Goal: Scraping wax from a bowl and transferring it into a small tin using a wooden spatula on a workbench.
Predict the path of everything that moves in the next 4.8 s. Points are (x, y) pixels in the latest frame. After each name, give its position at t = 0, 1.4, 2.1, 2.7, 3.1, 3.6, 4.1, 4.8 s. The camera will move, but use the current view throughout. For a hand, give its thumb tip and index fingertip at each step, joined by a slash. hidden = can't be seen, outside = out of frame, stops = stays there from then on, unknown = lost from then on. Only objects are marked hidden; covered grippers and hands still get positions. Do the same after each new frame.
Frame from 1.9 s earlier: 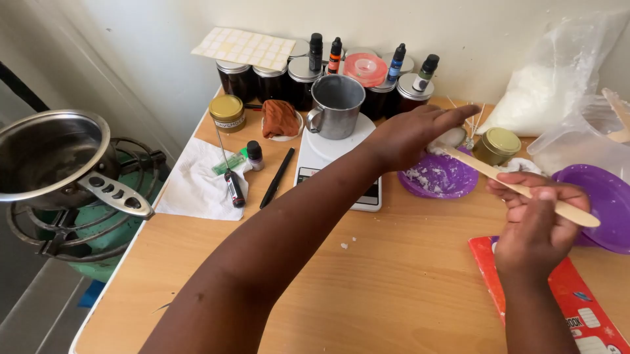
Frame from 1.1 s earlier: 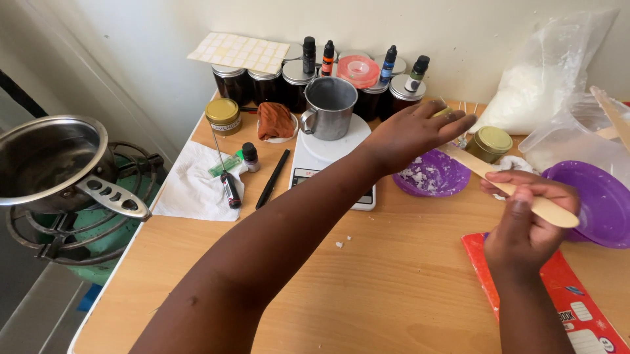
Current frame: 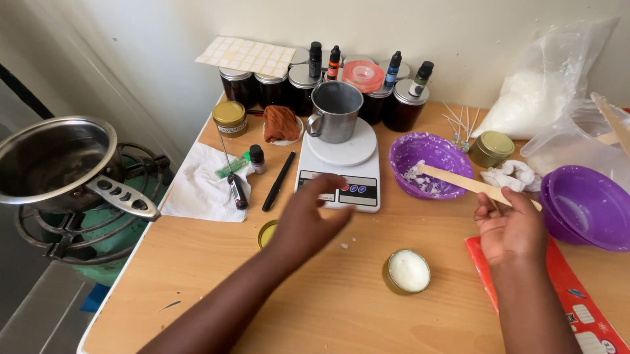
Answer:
small open gold tin of white wax: (407, 271) (407, 271) (407, 271) (407, 271) (407, 271) (407, 271) (363, 285) (340, 256)
left hand: (352, 209)/(347, 188) (318, 197)/(318, 182) (320, 197)/(318, 180) (318, 197)/(319, 184) (318, 199)/(317, 185) (333, 211)/(333, 196) (376, 319)/(397, 240) (371, 297)/(366, 207)
right hand: (501, 194)/(508, 189) (406, 229)/(390, 218) (369, 233)/(364, 236) (348, 250)/(349, 260) (423, 164)/(422, 166) (424, 168)/(423, 160) (432, 176)/(432, 174) (425, 173)/(420, 153)

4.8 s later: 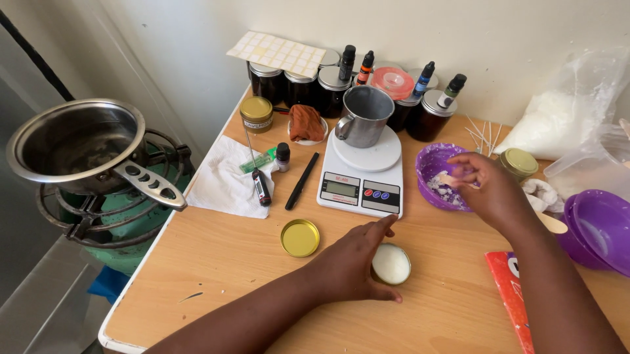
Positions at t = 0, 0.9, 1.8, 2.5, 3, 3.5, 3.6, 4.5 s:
wooden spatula: (549, 222) (549, 222) (549, 222) (496, 203) (504, 196) (474, 215) (462, 240) (453, 204)
small open gold tin of white wax: (391, 264) (390, 263) (391, 264) (391, 264) (390, 265) (382, 247) (382, 246) (388, 249)
left hand: (398, 305)/(396, 215) (401, 296)/(394, 211) (403, 300)/(396, 214) (397, 303)/(399, 215) (399, 305)/(398, 214) (388, 275)/(373, 200) (389, 275)/(367, 197) (384, 272)/(379, 202)
right hand: (453, 185)/(449, 165) (459, 184)/(449, 156) (470, 194)/(465, 167) (512, 217)/(502, 196) (526, 216)/(512, 226) (512, 249)/(494, 239) (498, 260)/(484, 260) (474, 183)/(457, 192)

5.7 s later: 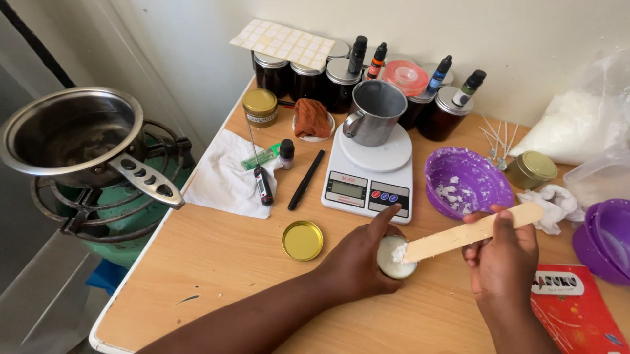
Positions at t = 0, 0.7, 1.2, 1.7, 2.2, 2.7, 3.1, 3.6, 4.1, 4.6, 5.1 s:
wooden spatula: (470, 233) (511, 227) (510, 232) (505, 245) (491, 228) (467, 228) (456, 229) (502, 235) (488, 230) (466, 235) (488, 232)
left hand: (398, 285)/(398, 205) (399, 278)/(392, 217) (398, 296)/(389, 203) (392, 286)/(387, 204) (391, 284)/(386, 204) (389, 287)/(385, 200) (390, 288)/(386, 201) (395, 286)/(392, 212) (395, 289)/(389, 211) (397, 289)/(381, 199) (387, 278)/(391, 210)
right hand: (503, 212)/(495, 211) (552, 210)/(546, 207) (547, 217)/(540, 213) (529, 236)/(531, 227) (518, 213)/(518, 212) (497, 212)/(490, 213) (485, 214)/(476, 216) (528, 221)/(529, 217) (513, 213)/(511, 212) (493, 217)/(489, 215) (517, 216)/(513, 214)

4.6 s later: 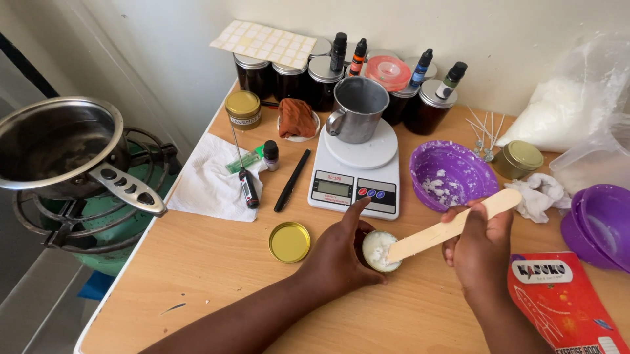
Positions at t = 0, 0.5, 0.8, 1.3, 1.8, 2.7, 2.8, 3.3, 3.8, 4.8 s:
wooden spatula: (453, 227) (473, 223) (483, 227) (466, 222) (444, 225) (472, 224) (468, 224) (449, 228) (463, 224) (477, 219)
left hand: (385, 285)/(367, 196) (375, 275)/(376, 206) (382, 278)/(378, 207) (380, 287)/(373, 201) (379, 287)/(374, 201) (380, 285)/(377, 206) (380, 288)/(378, 206) (381, 289)/(377, 205) (380, 283)/(373, 201) (381, 277)/(380, 209)
right hand: (478, 208)/(475, 207) (501, 206)/(496, 205) (504, 213)/(505, 209) (489, 205)/(484, 207) (471, 208)/(461, 210) (488, 207)/(492, 205) (484, 207)/(488, 206) (469, 211)/(466, 211) (492, 208)/(484, 206) (489, 204)/(496, 200)

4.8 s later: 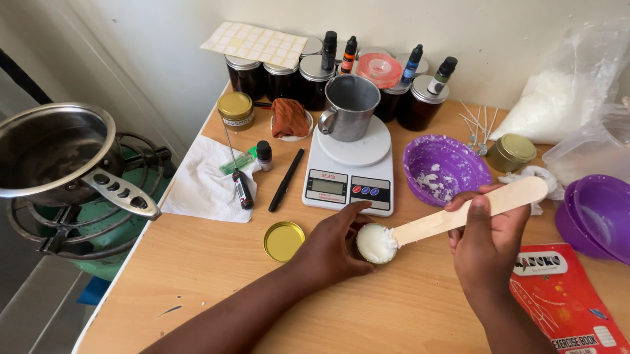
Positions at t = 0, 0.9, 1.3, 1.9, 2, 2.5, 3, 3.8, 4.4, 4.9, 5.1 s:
wooden spatula: (469, 213) (447, 215) (529, 188) (540, 183) (534, 184) (513, 192) (509, 198) (482, 203) (449, 204) (508, 191) (495, 195)
small open gold tin of white wax: (375, 244) (375, 243) (412, 181) (450, 144) (449, 144) (449, 141) hidden hidden hidden hidden hidden
left hand: (376, 274)/(373, 206) (378, 273)/(373, 205) (411, 203)/(423, 137) (432, 159)/(472, 109) (431, 153)/(474, 111) (426, 141)/(466, 121) (445, 152)/(480, 135) (430, 146)/(482, 120) (432, 165)/(471, 118) (436, 153)/(483, 129) (431, 145)/(481, 117)
right hand: (480, 198)/(486, 194) (463, 200)/(462, 199) (554, 183)/(556, 176) (572, 193)/(551, 185) (563, 192)/(546, 187) (526, 195)/(526, 190) (516, 199)/(517, 195) (471, 208)/(479, 200) (435, 207)/(436, 197) (504, 190)/(514, 187) (490, 193)/(500, 188)

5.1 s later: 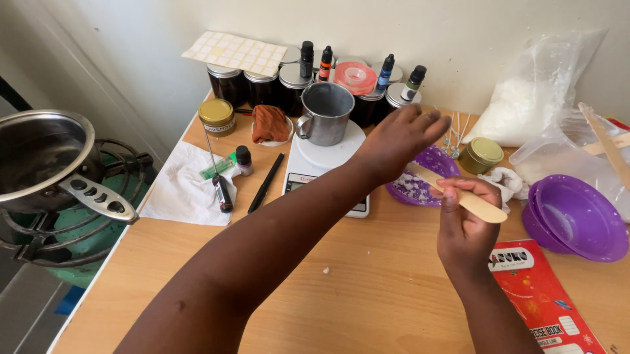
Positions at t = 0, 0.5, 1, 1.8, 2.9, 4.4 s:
wooden spatula: (456, 192) (457, 190) (456, 191) (456, 192) (472, 189) (455, 192)
small open gold tin of white wax: hidden (390, 253) (363, 271) (344, 235) stops
left hand: (402, 147)/(444, 119) (388, 281)/(384, 208) (352, 294)/(367, 234) (318, 267)/(331, 260) (422, 162)/(414, 157) (416, 181)/(419, 170)
right hand: (452, 190)/(460, 186) (452, 187)/(463, 183) (451, 189)/(457, 183) (451, 188)/(456, 184) (471, 184)/(480, 181) (450, 188)/(460, 182)

